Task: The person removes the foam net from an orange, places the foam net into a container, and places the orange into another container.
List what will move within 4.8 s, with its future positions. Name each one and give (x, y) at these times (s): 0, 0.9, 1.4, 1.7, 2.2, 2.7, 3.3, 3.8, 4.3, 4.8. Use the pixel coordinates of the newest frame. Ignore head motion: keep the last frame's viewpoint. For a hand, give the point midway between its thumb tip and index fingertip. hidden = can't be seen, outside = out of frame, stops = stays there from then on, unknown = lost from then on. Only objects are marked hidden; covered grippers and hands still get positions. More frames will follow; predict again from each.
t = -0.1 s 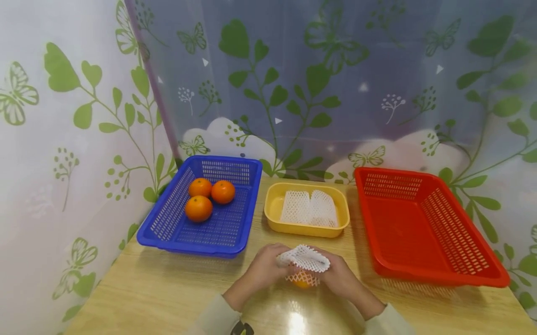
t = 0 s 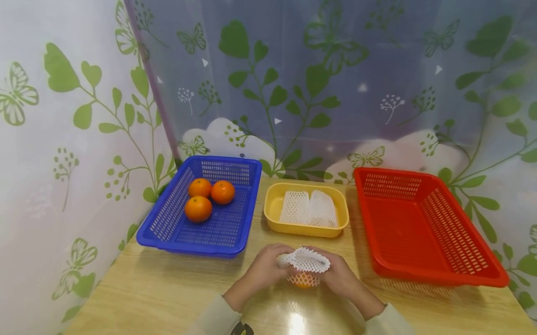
white foam net: (305, 262) (307, 260) (309, 264) (308, 263) (310, 266) (305, 265) (306, 261) (308, 263) (309, 261) (314, 256)

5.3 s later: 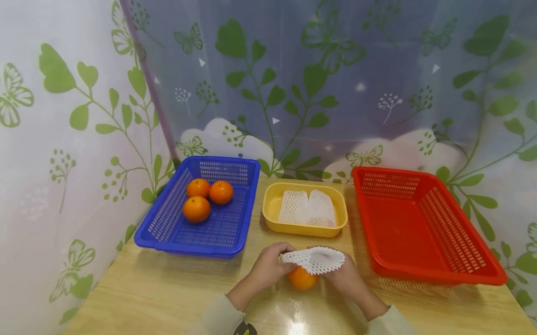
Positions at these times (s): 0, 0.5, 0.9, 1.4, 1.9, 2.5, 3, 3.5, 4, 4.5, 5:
orange: (303, 275) (302, 274) (301, 272) (300, 272) (301, 272) (300, 273) (300, 273) (300, 273) (299, 275) (296, 280) (297, 289)
white foam net: (315, 260) (314, 255) (312, 226) (307, 204) (304, 198) (306, 204) (306, 206) (307, 207) (304, 205) stops
left hand: (296, 256) (303, 260) (302, 251) (303, 258) (303, 259) (304, 260) (303, 260) (303, 260) (301, 263) (297, 272) (297, 281)
right hand: (309, 252) (309, 251) (308, 232) (308, 210) (309, 200) (308, 201) (301, 207) (302, 205) (298, 199) (275, 196) (255, 200)

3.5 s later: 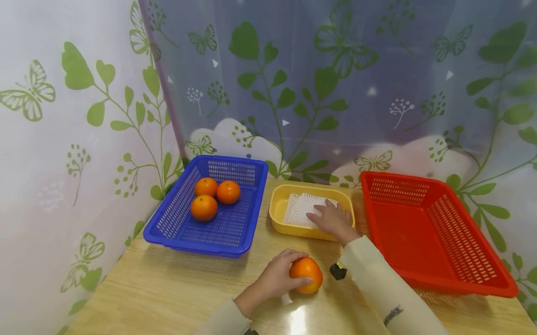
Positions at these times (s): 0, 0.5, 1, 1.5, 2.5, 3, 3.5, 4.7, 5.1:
orange: (305, 275) (304, 278) (302, 282) (302, 292) (261, 252) (232, 184) (213, 156) (221, 165) (227, 175)
left hand: (309, 262) (306, 266) (302, 274) (302, 283) (259, 233) (226, 170) (211, 150) (228, 158) (233, 172)
right hand: (309, 208) (306, 202) (282, 198) (262, 201) (255, 206) stops

